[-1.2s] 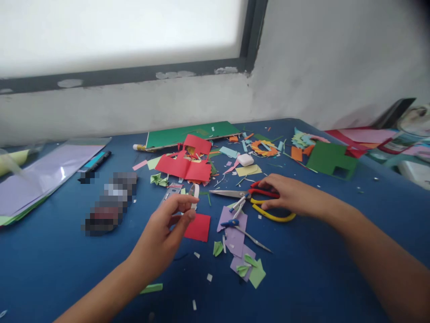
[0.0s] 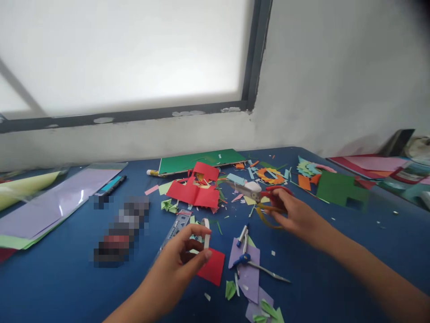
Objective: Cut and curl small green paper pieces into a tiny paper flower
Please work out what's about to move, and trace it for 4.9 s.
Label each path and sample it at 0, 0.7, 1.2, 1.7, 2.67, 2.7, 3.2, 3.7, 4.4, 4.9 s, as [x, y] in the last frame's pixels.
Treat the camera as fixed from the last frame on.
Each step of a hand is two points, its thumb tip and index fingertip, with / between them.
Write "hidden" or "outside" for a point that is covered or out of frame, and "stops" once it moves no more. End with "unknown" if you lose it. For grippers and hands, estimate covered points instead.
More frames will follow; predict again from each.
scissors with red and yellow handles: [259, 196] [249, 225] [253, 220] [249, 234] [246, 236] [246, 235] [256, 215] [246, 243] stops
small strip of white tape: [207, 232] [197, 220] [195, 218] [197, 219] [201, 221] [200, 221] [194, 220] [196, 225] [197, 236] [199, 233]
left hand: [211, 248]/[210, 237] [202, 233]/[197, 230] [198, 230]/[193, 218] [198, 233]/[197, 231] [204, 238]/[201, 234] [203, 238]/[200, 234] [194, 233]/[200, 234] [197, 230]/[195, 231] [203, 241]/[200, 239] [204, 238]/[203, 237]
right hand: [268, 208]/[264, 200] [252, 233]/[261, 235] [252, 237]/[256, 219] [248, 257]/[256, 231] [247, 246]/[255, 229] [246, 246]/[256, 229] [251, 222]/[265, 225] [242, 255]/[251, 244] [238, 254]/[259, 244] [237, 254]/[255, 243]

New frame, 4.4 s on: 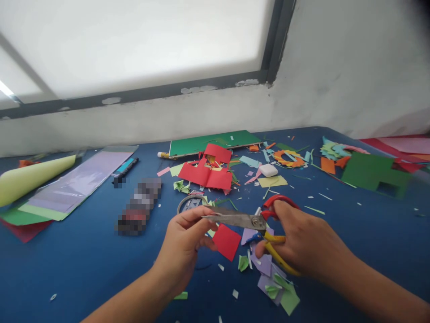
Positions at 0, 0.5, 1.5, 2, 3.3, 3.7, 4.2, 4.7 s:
small strip of white tape: [214, 214] [215, 211] [219, 212] [219, 215] [219, 218] [218, 222] [218, 216] hidden
left hand: [220, 218]/[217, 216] [220, 216]/[219, 215] [223, 222]/[221, 209] [218, 219]/[219, 220] [217, 223]/[214, 225] [216, 229]/[215, 225] [194, 215]/[197, 222] [220, 228]/[216, 230]

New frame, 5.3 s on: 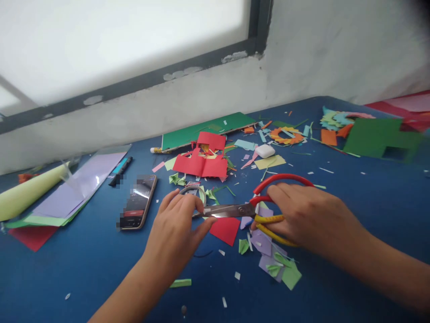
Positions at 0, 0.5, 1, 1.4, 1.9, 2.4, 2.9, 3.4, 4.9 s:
scissors with red and yellow handles: [250, 210] [251, 210] [251, 209] [253, 205] [256, 206] [256, 202] [255, 200] [252, 197] [254, 200]
left hand: [210, 217]/[203, 215] [207, 216]/[200, 217] [207, 215]/[199, 220] [204, 208]/[187, 211] [211, 209]/[192, 200] [210, 209]/[191, 197] [209, 209]/[190, 194] [206, 207]/[187, 194] [211, 202]/[202, 193]
right hand: [254, 217]/[275, 206] [256, 220]/[279, 208] [257, 219]/[277, 207] [256, 213]/[280, 201] [261, 206]/[278, 199] [257, 202]/[279, 190] [252, 205]/[277, 187] [251, 201]/[272, 183] [251, 202]/[266, 186]

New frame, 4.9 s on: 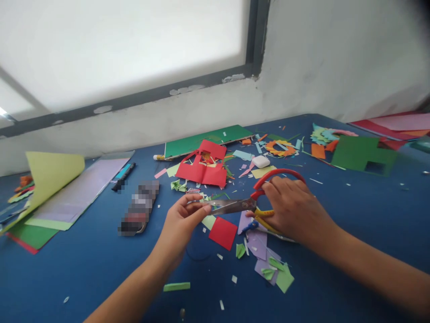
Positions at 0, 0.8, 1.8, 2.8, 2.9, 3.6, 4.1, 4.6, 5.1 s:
scissors with red and yellow handles: [251, 205] [245, 209] [237, 195] [269, 186] [268, 189] stops
small folded light green paper piece: [241, 250] [241, 250] [241, 250] [241, 250] [241, 250] [241, 250] [241, 251] [239, 236] [243, 238]
left hand: [211, 206]/[203, 198] [208, 203]/[197, 195] [201, 189]/[190, 189] [219, 218]/[217, 216] [219, 218]/[217, 216] [233, 235]/[235, 226] [235, 247]/[244, 241] [237, 232]/[232, 227] [240, 237]/[236, 228]
right hand: [248, 207]/[262, 193] [258, 213]/[259, 202] [255, 194]/[254, 188] [275, 194]/[274, 186] [276, 194]/[274, 187] [250, 236]/[250, 239] [251, 224]/[252, 217] [239, 247]/[246, 225] [242, 232]/[246, 224]

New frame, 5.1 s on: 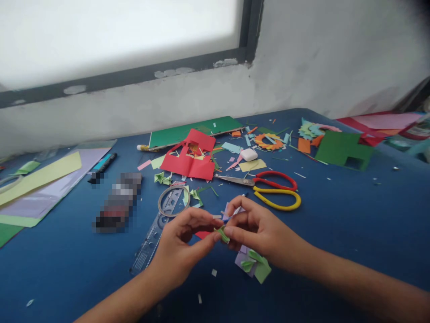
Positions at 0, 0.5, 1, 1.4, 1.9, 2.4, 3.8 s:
small strip of white tape: [218, 217] [217, 212] [207, 201] [210, 204] [209, 204] [210, 207] [212, 210]
small folded light green paper piece: [223, 234] [221, 232] [213, 220] stops
left hand: [220, 233]/[216, 224] [222, 232]/[216, 220] [212, 222]/[207, 207] [214, 227]/[210, 211] [214, 223]/[209, 210] [212, 227]/[210, 215] [211, 230]/[210, 217]
right hand: [221, 230]/[227, 219] [222, 227]/[223, 218] [227, 237]/[217, 224] [226, 242]/[213, 227] [227, 245]/[213, 226] [226, 244]/[213, 221] [227, 248]/[215, 223]

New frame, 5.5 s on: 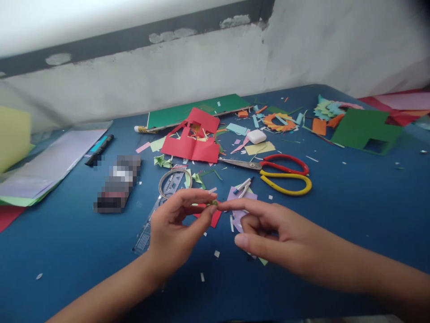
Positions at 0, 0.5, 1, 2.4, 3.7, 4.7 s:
small strip of white tape: [213, 189] [215, 193] [216, 193] [220, 200] [229, 210] [229, 207]
small folded light green paper piece: [215, 204] [216, 203] [218, 205] [207, 211] [228, 218] [234, 234]
left hand: [213, 208]/[211, 198] [213, 208]/[215, 199] [215, 210]/[216, 199] [208, 212]/[220, 208] [226, 226]/[231, 215] [235, 226]/[232, 215]
right hand: [229, 238]/[213, 206] [230, 236]/[215, 206] [231, 232]/[218, 212] [238, 236]/[210, 213] [237, 215]/[237, 224] [231, 209]/[230, 213]

